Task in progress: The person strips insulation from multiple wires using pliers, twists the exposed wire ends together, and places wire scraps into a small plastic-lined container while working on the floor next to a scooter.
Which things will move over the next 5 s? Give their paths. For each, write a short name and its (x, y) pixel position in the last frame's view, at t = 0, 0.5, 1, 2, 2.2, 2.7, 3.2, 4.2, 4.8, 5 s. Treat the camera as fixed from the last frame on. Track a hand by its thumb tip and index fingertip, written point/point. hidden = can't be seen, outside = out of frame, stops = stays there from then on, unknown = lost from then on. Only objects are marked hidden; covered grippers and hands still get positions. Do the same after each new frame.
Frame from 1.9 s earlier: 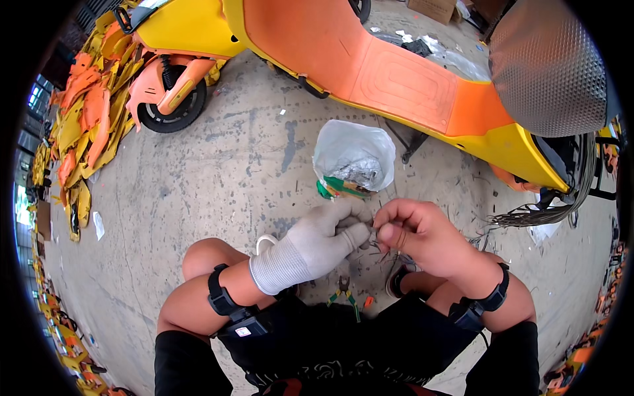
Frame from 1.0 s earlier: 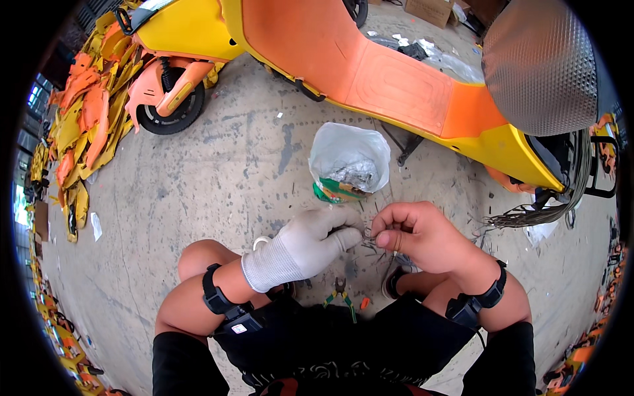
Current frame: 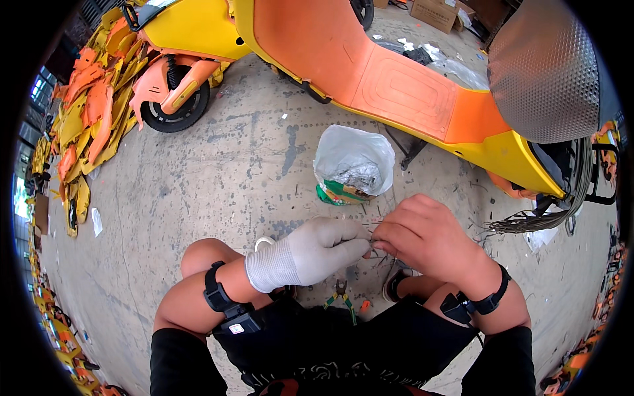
thin cable with red and black wires: (371, 241) (372, 244) (370, 255) (370, 252) (365, 270) (364, 258) (369, 263) (372, 267) (367, 270) (367, 275)
left hand: (361, 248)/(365, 251) (362, 250)/(363, 260) (363, 264)/(367, 276) (350, 259)/(352, 252) (343, 274)/(350, 264) (356, 265)/(355, 273) (355, 265)/(362, 277) (348, 271)/(348, 272) (355, 275)/(352, 271) (355, 284)/(349, 281)
right hand: (382, 247)/(384, 236) (387, 249)/(383, 239) (392, 261)/(382, 252) (373, 241)/(377, 269) (368, 263)/(372, 284) (371, 267)/(372, 254) (390, 266)/(381, 256) (376, 261)/(379, 289) (378, 285)/(381, 278) (382, 287)/(377, 275)

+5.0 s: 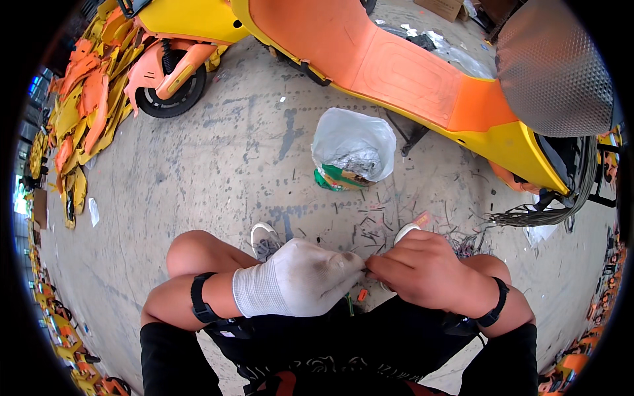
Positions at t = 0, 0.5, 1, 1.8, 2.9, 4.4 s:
thin cable with red and black wires: (366, 266) (362, 277) (361, 279) (373, 268) (358, 253) (361, 246)
left hand: (353, 277)/(347, 273) (336, 288)/(349, 273) (320, 287)/(327, 281) (305, 282)/(314, 276) (320, 273)/(324, 258) (342, 253)/(350, 262)
right hand: (382, 279)/(376, 267) (387, 283)/(375, 270) (399, 280)/(395, 266) (434, 257)/(433, 248) (410, 246)/(412, 235) (395, 252)/(386, 244)

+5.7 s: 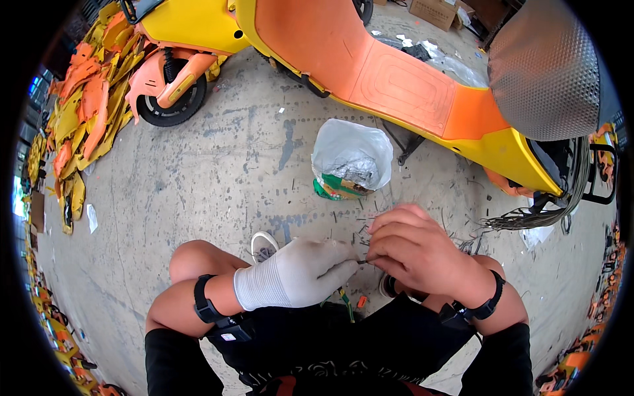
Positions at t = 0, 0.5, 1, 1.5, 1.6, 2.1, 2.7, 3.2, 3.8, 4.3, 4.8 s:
thin cable with red and black wires: (363, 261) (365, 247) (358, 252) (360, 258) (359, 259) (358, 268) (363, 274) (356, 263) (351, 231) (353, 220) (368, 230)
short dark insulation sleeve: hidden hidden hidden hidden hidden hidden hidden hidden hidden (425, 210) (384, 233)
left hand: (351, 269)/(353, 262) (350, 261)/(354, 258) (349, 261)/(354, 256) (347, 274)/(350, 273) (343, 279)/(349, 277) (325, 282)/(328, 271) (313, 286)/(317, 278) (289, 272)/(295, 268) (261, 246)/(268, 246) (318, 231)/(327, 235) (363, 239)/(371, 249)
right hand: (381, 263)/(375, 254) (393, 245)/(388, 239) (383, 256)/(372, 245) (379, 260)/(375, 249) (386, 254)/(381, 243) (399, 264)/(395, 257) (415, 270)/(409, 261) (430, 250)/(428, 244) (454, 216)/(451, 211) (433, 192)/(421, 196) (392, 233)/(385, 226)

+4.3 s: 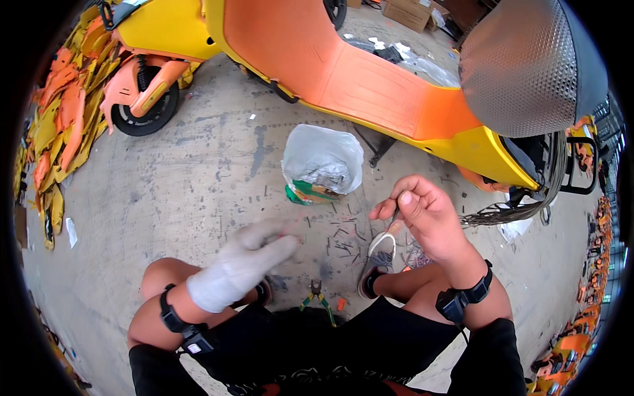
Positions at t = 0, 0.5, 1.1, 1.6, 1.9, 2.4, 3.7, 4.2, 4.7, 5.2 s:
thin cable with red and black wires: (322, 227) (337, 236) (329, 202) (302, 211) (306, 217) (328, 235) (328, 246) (325, 246) (318, 241) (294, 220)
short dark insulation sleeve: (395, 213) (353, 238) (436, 167) (364, 230) hidden hidden hidden hidden hidden hidden
left hand: (289, 239)/(298, 242) (333, 245)/(343, 255) (306, 232)/(317, 243) (309, 222)/(316, 230) (311, 229)/(319, 240) (328, 245)/(334, 254) (331, 263)/(340, 268) (326, 262)/(332, 269) (322, 259)/(329, 264) (301, 237)/(311, 243)
right hand: (402, 194)/(390, 199) (361, 238)/(354, 231) (454, 159)/(436, 160) (361, 240)/(361, 230) (360, 240)/(358, 221) (355, 247)/(350, 237) (356, 258)/(350, 251) (357, 255)/(350, 244) (359, 253)/(355, 244) (371, 233)/(363, 208)

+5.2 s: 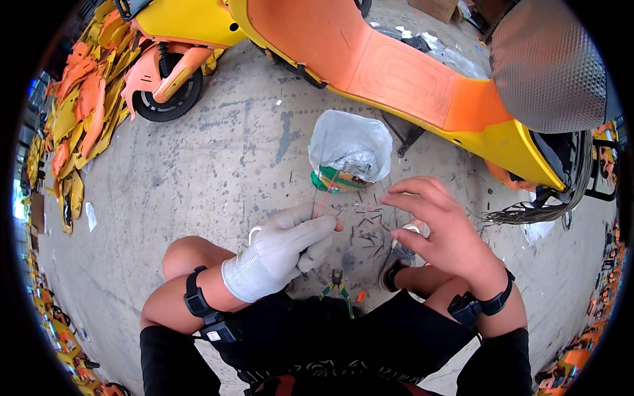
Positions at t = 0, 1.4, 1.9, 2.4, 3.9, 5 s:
thin cable with red and black wires: (320, 206) (352, 224) (350, 228) (348, 224) (319, 215) (338, 217)
left hand: (327, 224)/(336, 230) (361, 241)/(372, 246) (360, 246)/(371, 252) (354, 254)/(362, 255) (331, 244)/(338, 244) (355, 237)/(365, 242)
right hand: (400, 223)/(393, 196) (383, 227)/(384, 219) (392, 218)/(394, 211) (385, 224)/(382, 224) (463, 160)/(446, 181) (401, 195)/(367, 207)

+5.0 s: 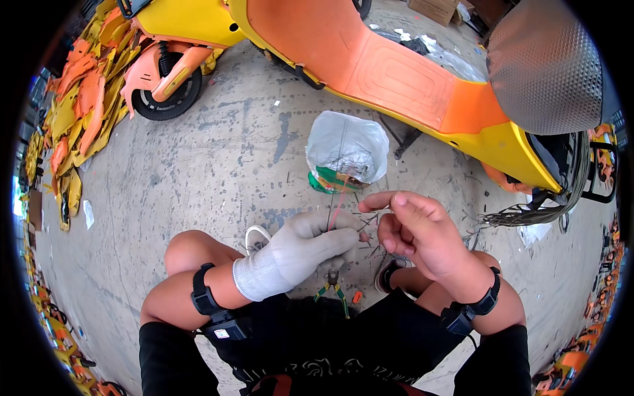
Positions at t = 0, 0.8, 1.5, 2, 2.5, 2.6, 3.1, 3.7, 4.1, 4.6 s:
thin cable with red and black wires: (334, 216) (339, 217) (343, 219) (341, 223) (346, 228) (345, 229) (344, 233) (346, 229) (334, 229) (310, 221)
left hand: (350, 235)/(361, 241) (356, 241)/(363, 244) (360, 242)/(365, 246) (361, 250)/(370, 250) (362, 262)/(369, 263) (360, 262)/(366, 264) (358, 264)/(367, 268) (359, 262)/(366, 269) (346, 259)/(352, 268) (327, 243)/(338, 250)
right hand: (396, 195)/(363, 206) (373, 223)/(354, 225) (390, 211)/(359, 218) (377, 224)/(354, 235) (373, 235)/(362, 254) (375, 234)/(365, 254) (380, 224)/(368, 245) (373, 235)/(364, 255) (409, 213)/(397, 234) (456, 166)/(445, 191)

